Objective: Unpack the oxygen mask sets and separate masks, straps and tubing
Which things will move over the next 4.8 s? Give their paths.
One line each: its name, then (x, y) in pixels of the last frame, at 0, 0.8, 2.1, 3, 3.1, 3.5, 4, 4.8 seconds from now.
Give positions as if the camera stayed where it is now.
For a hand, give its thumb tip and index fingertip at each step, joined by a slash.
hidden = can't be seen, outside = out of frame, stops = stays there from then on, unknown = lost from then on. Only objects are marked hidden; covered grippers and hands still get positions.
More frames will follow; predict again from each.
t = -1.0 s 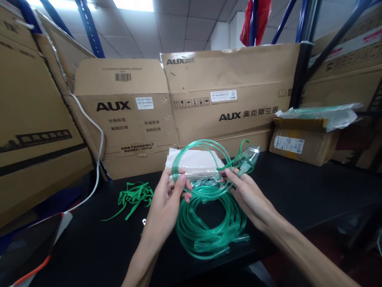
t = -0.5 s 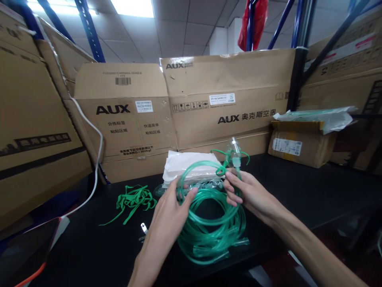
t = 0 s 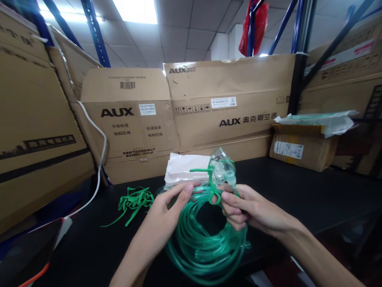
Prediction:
oxygen mask with green strap and coiled tubing: (212, 211) (205, 220) (218, 191) (224, 183) (224, 184) (221, 189) (236, 184) (270, 189)
white and clear packaging pouch: (189, 166) (189, 166) (189, 166) (189, 166) (189, 166) (189, 166) (189, 166) (219, 166)
left hand: (195, 185)/(201, 182) (200, 189)/(202, 190) (222, 214)/(228, 212) (200, 193)/(192, 189) (203, 194)/(194, 188) (199, 194)/(196, 190) (218, 184)/(213, 180) (203, 182)/(208, 181)
right hand: (221, 196)/(225, 204) (207, 211)/(214, 217) (224, 177)/(226, 182) (234, 166)/(233, 174) (233, 166)/(230, 174) (229, 186)/(234, 188) (247, 182)/(248, 185) (278, 194)/(280, 193)

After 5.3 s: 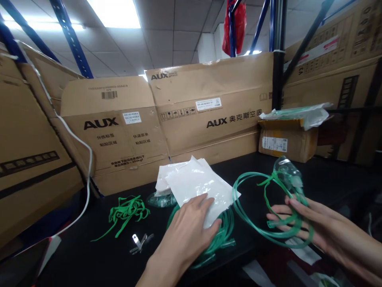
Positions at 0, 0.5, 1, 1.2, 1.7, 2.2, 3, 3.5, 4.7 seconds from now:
oxygen mask with green strap and coiled tubing: (275, 203) (286, 215) (264, 220) (260, 220) (258, 229) (242, 223) (235, 228) (234, 229) (219, 212)
white and clear packaging pouch: (200, 188) (199, 185) (195, 189) (194, 190) (186, 192) (184, 200) (179, 206) (183, 205) (198, 205)
left hand: (218, 220)/(214, 200) (212, 208)/(216, 206) (210, 191)/(216, 191) (209, 192)/(216, 192) (209, 195)/(215, 191) (209, 200)/(215, 194) (210, 196)/(214, 196) (205, 190)/(209, 188) (225, 201)/(232, 194)
right hand: (282, 202)/(279, 201) (301, 211)/(289, 204) (274, 213)/(265, 210) (266, 217)/(262, 218) (270, 225)/(261, 229) (244, 212)/(243, 224) (238, 212)/(235, 201) (234, 209)/(242, 228) (229, 198)/(221, 195)

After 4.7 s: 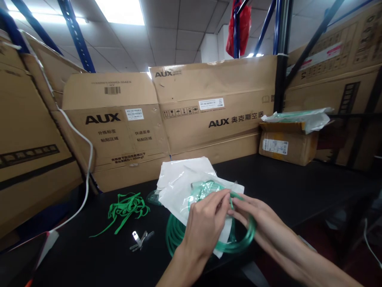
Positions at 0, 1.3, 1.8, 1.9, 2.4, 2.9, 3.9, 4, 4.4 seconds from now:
oxygen mask with green strap and coiled tubing: (221, 211) (216, 208) (224, 193) (233, 183) (245, 179) (239, 176) (220, 177) (219, 178) (220, 174)
white and clear packaging pouch: (200, 203) (202, 206) (231, 196) (244, 187) (251, 183) (241, 180) (225, 177) (225, 178) (229, 176)
left hand: (228, 200)/(235, 193) (230, 198)/(234, 191) (262, 213)/(266, 201) (277, 214)/(279, 204) (274, 245)/(271, 244) (226, 224)/(229, 232) (200, 216)/(205, 223) (199, 215)/(204, 223) (231, 258)/(216, 220)
right hand: (233, 197)/(224, 194) (233, 202)/(223, 192) (232, 205)/(231, 188) (237, 202)/(235, 188) (263, 197)/(256, 197) (234, 183)/(230, 174) (214, 172)/(204, 171) (214, 173)/(206, 172) (217, 208)/(211, 202)

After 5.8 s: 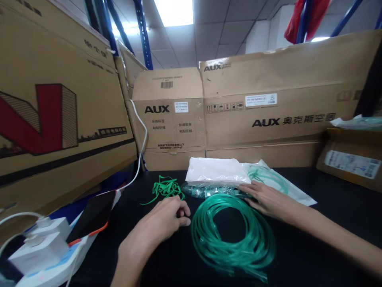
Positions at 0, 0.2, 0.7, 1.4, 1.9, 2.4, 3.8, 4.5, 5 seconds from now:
clear oxygen mask without strap: hidden hidden (246, 184) (241, 213) (244, 211) (246, 211) (246, 206) (247, 204) (248, 203)
small metal nose clip: hidden hidden (199, 195) (217, 191) (229, 198) (231, 205) (235, 203) (234, 198) (234, 197)
left hand: (186, 220)/(188, 218) (181, 223)/(185, 223) (200, 195)/(200, 200) (218, 192)/(217, 195) (225, 198)/(231, 199) (227, 205)/(236, 204) (236, 201)/(234, 198) (238, 206)/(237, 191) (238, 204)/(239, 190)
right hand: (247, 198)/(236, 188) (247, 200)/(238, 190) (248, 181)/(241, 178) (233, 219)/(226, 202) (237, 215)/(231, 213) (242, 202)/(232, 211) (239, 208)/(239, 201) (242, 206)/(237, 197) (244, 210)/(240, 194)

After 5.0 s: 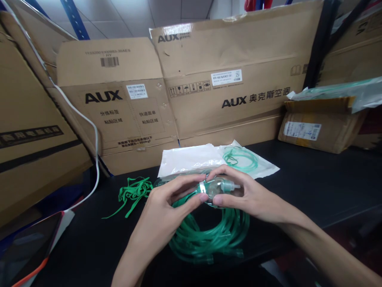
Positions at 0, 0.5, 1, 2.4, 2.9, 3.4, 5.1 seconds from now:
clear oxygen mask without strap: (217, 191) (217, 190) (211, 188) (212, 191) (217, 193) (219, 191) (228, 189)
small metal nose clip: (203, 188) (202, 186) (201, 177) (213, 196) (211, 195) (211, 190) (223, 188)
left hand: (207, 195)/(208, 178) (206, 193)/(206, 177) (206, 190)/(205, 188) (212, 202)/(209, 204) (209, 198)/(209, 201) (207, 196)/(214, 193) unknown
right hand: (212, 201)/(208, 184) (213, 204)/(208, 183) (207, 199)/(210, 180) (214, 193)/(220, 194) (212, 197)/(217, 190) (217, 195)/(216, 187) (224, 195)/(228, 188)

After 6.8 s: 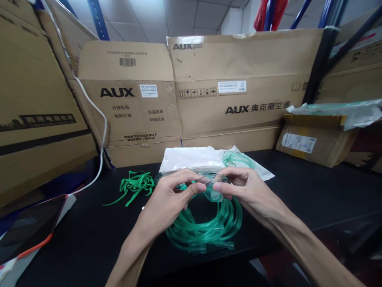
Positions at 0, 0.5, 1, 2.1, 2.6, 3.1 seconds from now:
left hand: (207, 184)/(211, 187) (206, 185)/(208, 186) (206, 185)/(209, 185) (207, 188)/(208, 187) (210, 191)/(208, 188) (210, 192)/(207, 193)

